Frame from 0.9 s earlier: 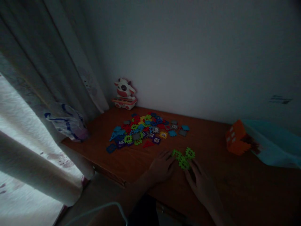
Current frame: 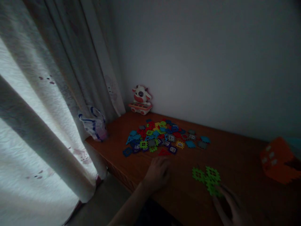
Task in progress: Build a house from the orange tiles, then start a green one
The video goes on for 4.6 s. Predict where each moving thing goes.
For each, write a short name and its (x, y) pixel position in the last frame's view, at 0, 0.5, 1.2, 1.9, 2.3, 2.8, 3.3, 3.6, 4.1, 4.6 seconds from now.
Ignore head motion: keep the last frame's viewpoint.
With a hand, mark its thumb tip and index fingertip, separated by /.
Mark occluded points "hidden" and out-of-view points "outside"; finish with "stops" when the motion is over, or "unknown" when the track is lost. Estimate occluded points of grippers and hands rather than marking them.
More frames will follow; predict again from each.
green window tile: (144, 144) hidden hidden (147, 147) (146, 138) (151, 142) (155, 143) (155, 139) (195, 156) hidden
green window tile: (153, 148) (153, 148) (153, 148) (153, 148) (153, 148) (155, 146) (158, 148) (161, 144) (204, 161) (193, 165)
gray square tile: (152, 143) (152, 143) (153, 146) (153, 148) (162, 142) (166, 139) stops
left hand: (168, 169)/(171, 163) (147, 149)/(146, 143) (148, 148)/(149, 145) (148, 148)/(149, 145) (148, 138)/(147, 137) (153, 142)/(151, 146) (155, 144)/(154, 145) (155, 139)/(155, 141) (193, 157)/(196, 151) (188, 160)/(190, 158)
right hand: (215, 198)/(215, 187) (155, 158)/(155, 150) (157, 149)/(155, 146) (157, 148)/(157, 147) (161, 145)/(162, 144) (159, 147)/(160, 144) (156, 151)/(157, 146) (160, 149)/(160, 140) (200, 155)/(200, 152) (193, 163)/(190, 161)

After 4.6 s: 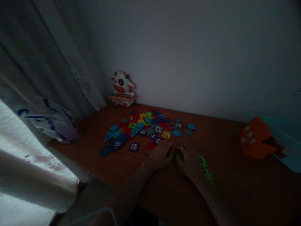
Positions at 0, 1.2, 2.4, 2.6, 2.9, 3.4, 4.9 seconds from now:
green window tile: hidden hidden (133, 137) (133, 137) (134, 136) (131, 140) (171, 152)
left hand: (173, 151)/(175, 148) (127, 142)/(125, 134) (120, 137)/(116, 130) (123, 139)/(121, 130) (133, 143)/(134, 138) (133, 143)/(132, 139) (153, 137)/(154, 132)
right hand: (178, 152)/(176, 151) (169, 160)/(165, 159) (169, 160)/(165, 160) (169, 160)/(164, 160) (168, 160)/(164, 161) (173, 156)/(169, 155) (176, 151)/(174, 144)

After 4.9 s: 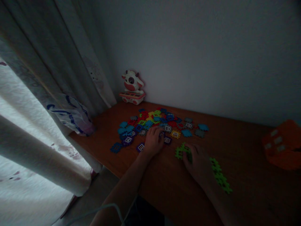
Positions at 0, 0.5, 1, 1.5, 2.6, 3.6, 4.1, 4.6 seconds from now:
green window tile: (142, 122) (142, 122) (143, 123) (143, 124) (181, 154) hidden hidden hidden
left hand: (162, 136)/(163, 131) (155, 133)/(152, 130) (149, 127)/(145, 121) (141, 123)/(142, 123) (178, 162)/(179, 148) (157, 147)/(160, 145) (156, 136)/(158, 132) (146, 117)/(145, 117)
right hand: (186, 151)/(184, 145) (184, 152)/(183, 145) (183, 152)/(182, 146) (183, 152)/(182, 147) (181, 154)/(180, 148) (182, 154)/(179, 150) (177, 158)/(173, 155) (163, 142)/(160, 138)

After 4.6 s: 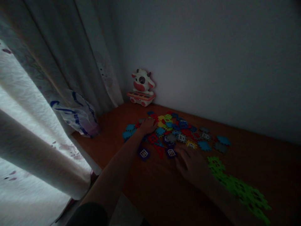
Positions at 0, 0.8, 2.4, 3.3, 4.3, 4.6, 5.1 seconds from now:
green window tile: hidden hidden hidden (178, 132) (158, 123) (159, 124) (160, 124)
green window tile: hidden hidden (175, 136) (186, 135) hidden hidden hidden
right hand: (179, 156)/(175, 150) (170, 130)/(168, 124) (175, 136)/(174, 138) (186, 135)/(187, 129) (169, 125)/(165, 117) (170, 126)/(166, 119) (170, 121)/(171, 118)

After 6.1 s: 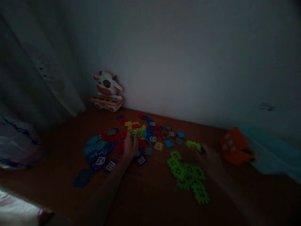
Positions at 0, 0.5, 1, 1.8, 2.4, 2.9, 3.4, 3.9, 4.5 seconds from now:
green window tile: (136, 133) (186, 158) (186, 161) (181, 154) (177, 154) (175, 153) stops
green window tile: hidden hidden hidden hidden (189, 161) (189, 161) (188, 158) (189, 161) (199, 165)
green window tile: (194, 146) (211, 167) (204, 162) (201, 166) (203, 166) (204, 161) (207, 158) stops
green window tile: (191, 145) (205, 166) (197, 161) (197, 167) (195, 163) (192, 157) (195, 158) (193, 162) (192, 154)
left hand: (139, 133)/(138, 132) (188, 161)/(189, 159) (191, 162)/(191, 162) (184, 156)/(185, 151) (182, 155)/(181, 151) (183, 156)/(180, 151) (182, 153)/(179, 149) (184, 155)/(180, 151) (182, 152)/(178, 150)
right hand: (191, 147)/(194, 151) (207, 170)/(204, 164) (197, 160)/(191, 155) (197, 170)/(190, 157) (196, 166)/(192, 161) (193, 158)/(196, 165) (194, 157)/(196, 157) (198, 155)/(195, 157) (198, 154)/(192, 153)

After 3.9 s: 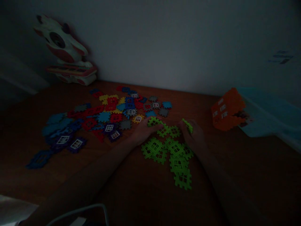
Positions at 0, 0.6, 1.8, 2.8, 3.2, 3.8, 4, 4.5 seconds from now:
green window tile: (154, 122) (154, 122) (157, 120) (160, 124) (159, 126) (158, 124) (158, 124) (155, 121)
green window tile: (164, 131) (175, 133) stops
green window tile: (188, 126) (190, 125) (193, 123) (187, 125) (187, 127) (186, 124) (186, 124) (184, 121)
green window tile: (174, 131) (174, 123) (178, 122) (173, 126) (173, 128) (172, 125) (172, 125) (168, 122)
left hand: (163, 125)/(161, 121) (161, 122)/(158, 120) (165, 124)/(160, 122) (166, 129)/(163, 131) (167, 130)/(161, 136) (165, 127)/(162, 130) (165, 127)/(162, 130) (163, 124)/(159, 127)
right hand: (180, 123)/(178, 126) (179, 122)/(175, 122) (180, 121)/(181, 120) (175, 124)/(177, 129) (174, 126)/(177, 131) (181, 120)/(180, 128) (182, 120)/(181, 127) (187, 118)/(182, 120)

